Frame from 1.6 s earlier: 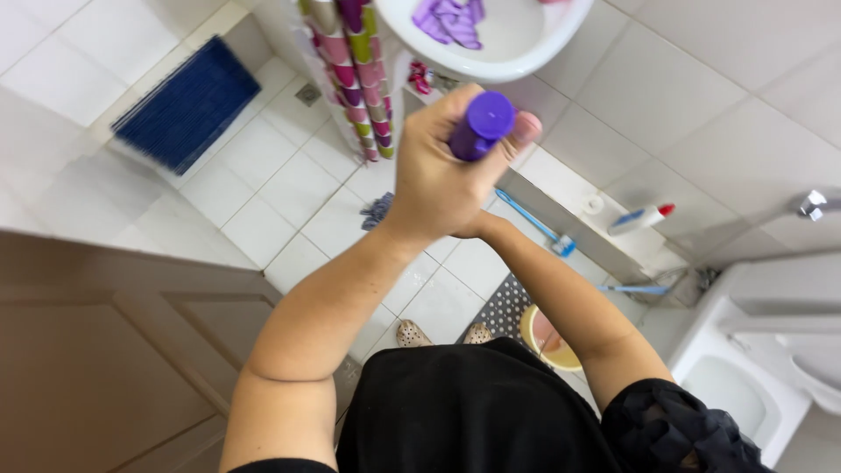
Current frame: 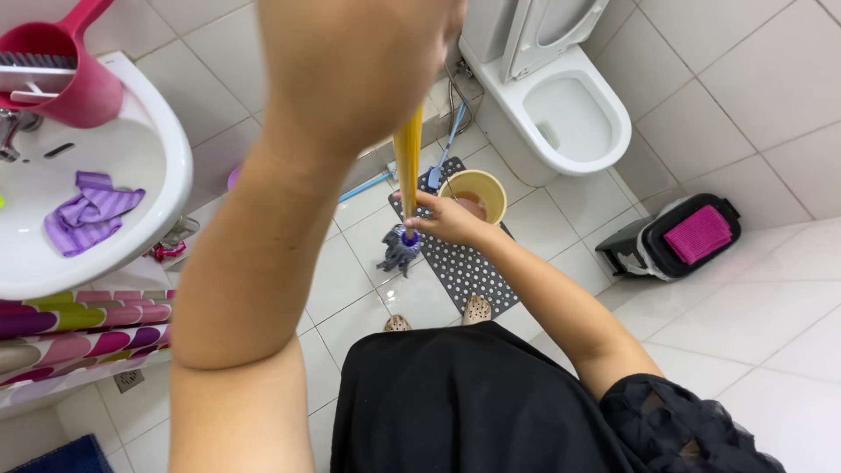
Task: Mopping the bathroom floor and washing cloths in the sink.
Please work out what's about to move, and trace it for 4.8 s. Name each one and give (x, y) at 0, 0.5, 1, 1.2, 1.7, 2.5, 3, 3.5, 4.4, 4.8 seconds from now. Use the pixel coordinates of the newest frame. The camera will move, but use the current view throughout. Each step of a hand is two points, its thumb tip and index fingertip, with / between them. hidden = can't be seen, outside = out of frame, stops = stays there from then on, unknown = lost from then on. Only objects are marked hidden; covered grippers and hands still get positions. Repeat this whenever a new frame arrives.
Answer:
string mop with yellow and purple handle: (409, 177) (447, 164) (490, 116) (513, 109) (492, 109) (565, 52) (586, 82) (544, 115) (542, 88) (503, 148)
right hand: (405, 224)/(396, 198) (459, 193)/(452, 179) (474, 149)/(475, 145) (475, 159)/(468, 145) (476, 146)/(472, 136) (550, 34)/(566, 21) (573, 68)/(578, 66) (520, 113)/(526, 121) (508, 144)/(505, 141) (495, 181)/(494, 173)

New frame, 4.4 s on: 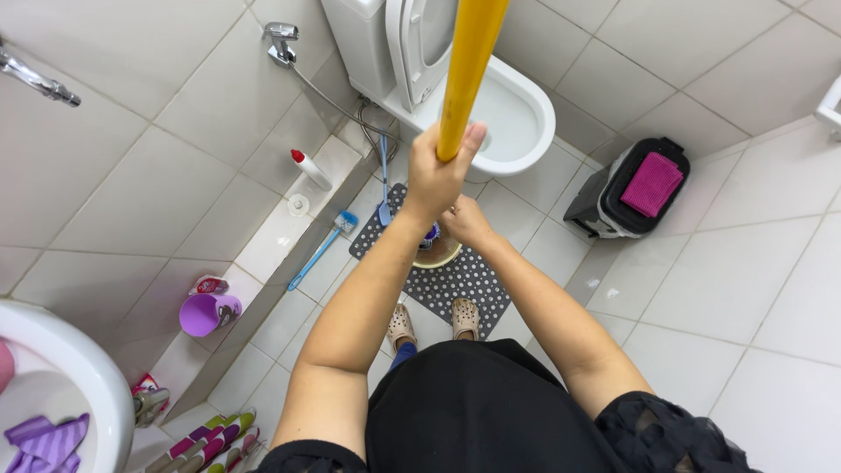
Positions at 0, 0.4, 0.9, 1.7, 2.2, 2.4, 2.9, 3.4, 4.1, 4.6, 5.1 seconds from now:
string mop with yellow and purple handle: (445, 160) (435, 212) (444, 144) (455, 207) (457, 154) (465, 144) (461, 207) (412, 231) (412, 206) (554, 216) (565, 243)
left hand: (483, 132)/(467, 154) (460, 209)/(456, 218) (497, 95)/(470, 121) (471, 209)/(466, 220) (497, 121)/(473, 160) (521, 101)/(490, 143) (472, 198)/(469, 204) (416, 226)/(413, 223) (448, 182)/(434, 212) (615, 196)/(585, 219) (602, 267)/(591, 260)
right hand: (437, 210)/(434, 205) (442, 240)/(440, 229) (438, 204)/(434, 180) (453, 233)/(448, 227) (449, 192)/(448, 178) (450, 191)/(451, 179) (451, 223)/(446, 219) (414, 246)/(412, 242) (448, 212)/(433, 212) (586, 197)/(561, 188) (559, 234)/(549, 233)

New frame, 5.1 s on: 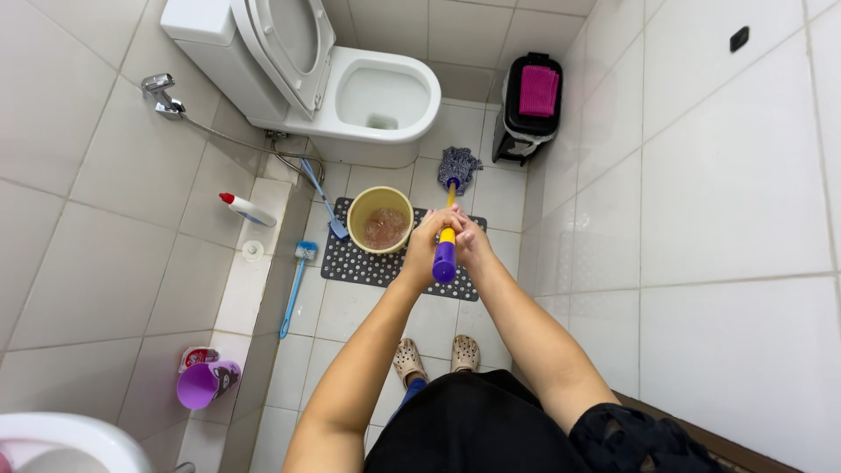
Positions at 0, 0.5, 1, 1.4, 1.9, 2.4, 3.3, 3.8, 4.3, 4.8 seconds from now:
string mop with yellow and purple handle: (449, 217) (437, 229) (442, 179) (430, 221) (420, 217) (391, 174) (445, 170) (439, 189) (437, 229) (450, 307)
left hand: (469, 235)/(457, 233) (452, 285)/(452, 287) (433, 233)/(438, 226) (484, 293)/(494, 281) (471, 303)/(473, 300) (377, 202)/(386, 196) (438, 223)/(445, 215) (444, 258)/(452, 253) (426, 307)/(431, 306) (394, 377)/(401, 379)
right hand: (456, 205)/(446, 208) (429, 236)/(433, 246) (430, 228)/(434, 199) (424, 241)/(432, 239) (415, 239)/(419, 241) (378, 193)/(388, 198) (427, 203)/(433, 203) (427, 223)/(431, 220) (412, 260)/(421, 261) (407, 309)/(416, 315)

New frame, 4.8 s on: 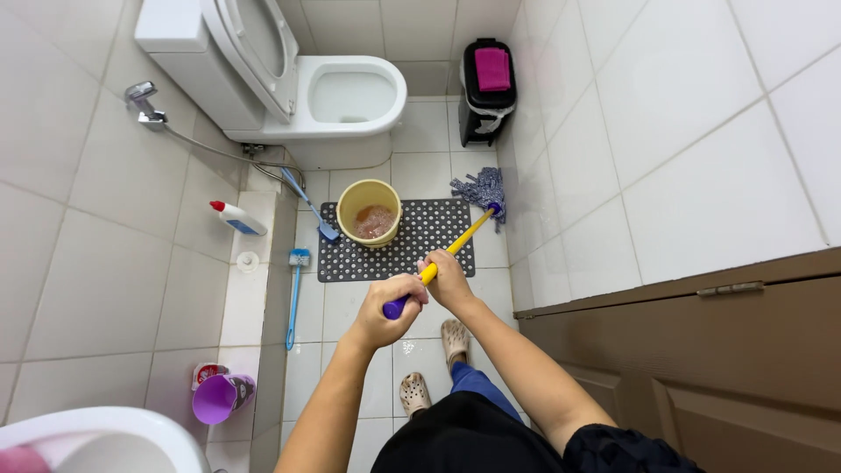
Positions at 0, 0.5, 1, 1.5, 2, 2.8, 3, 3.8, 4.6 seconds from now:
string mop with yellow and purple handle: (456, 246) (412, 248) (453, 258) (501, 314) (452, 462) outside outside outside outside
left hand: (414, 298)/(420, 298) (401, 319)/(407, 317) (499, 342)/(507, 345) (508, 416)/(515, 417) outside outside outside outside outside
right hand: (418, 263)/(428, 267) (383, 267)/(391, 271) (438, 278)/(446, 279) (470, 325)/(482, 330) (409, 447)/(422, 442) outside outside outside outside

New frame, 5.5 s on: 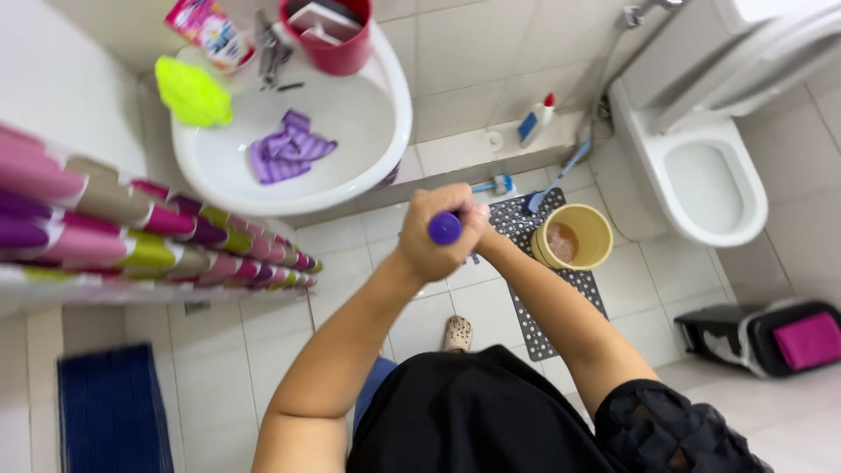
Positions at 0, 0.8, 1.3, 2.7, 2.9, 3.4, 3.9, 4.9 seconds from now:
string mop with yellow and purple handle: (453, 236) (355, 311) (378, 432) (378, 330) (371, 372) outside outside (271, 240)
left hand: (482, 205)/(460, 221) (368, 342)/(342, 367) (390, 432)/(384, 453) (394, 383)/(398, 404) (384, 442)/(394, 466) outside outside (205, 177)/(198, 180)
right hand: (433, 205)/(429, 209) (368, 283)/(363, 289) (403, 387)/(397, 419) (371, 309)/(362, 296) (367, 350)/(359, 337) outside (353, 456)/(354, 449) (287, 256)/(290, 239)

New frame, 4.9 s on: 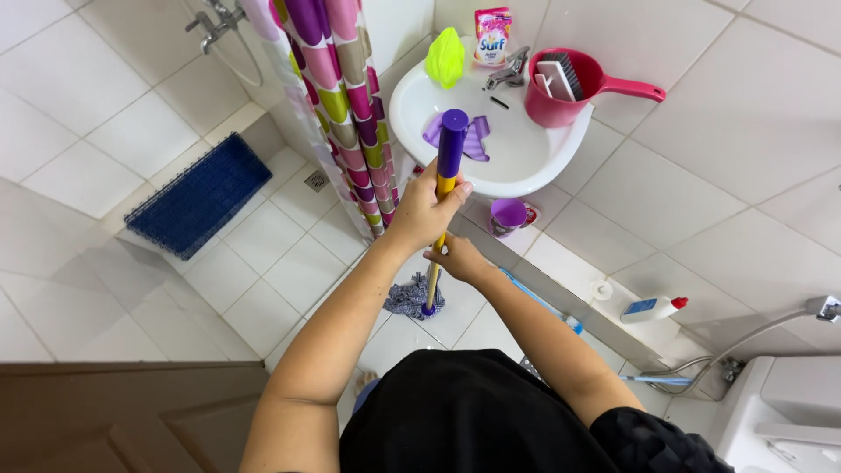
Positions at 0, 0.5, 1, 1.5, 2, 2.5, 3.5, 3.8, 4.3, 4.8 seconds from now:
string mop with yellow and purple handle: (438, 243) (469, 227) (634, 392) outside outside hidden outside outside outside outside
left hand: (467, 185)/(459, 181) (502, 203)/(504, 198) (692, 439)/(698, 438) outside outside unknown
right hand: (424, 255)/(435, 246) (448, 262)/(451, 254) (547, 345)/(552, 337) outside outside outside outside outside outside outside

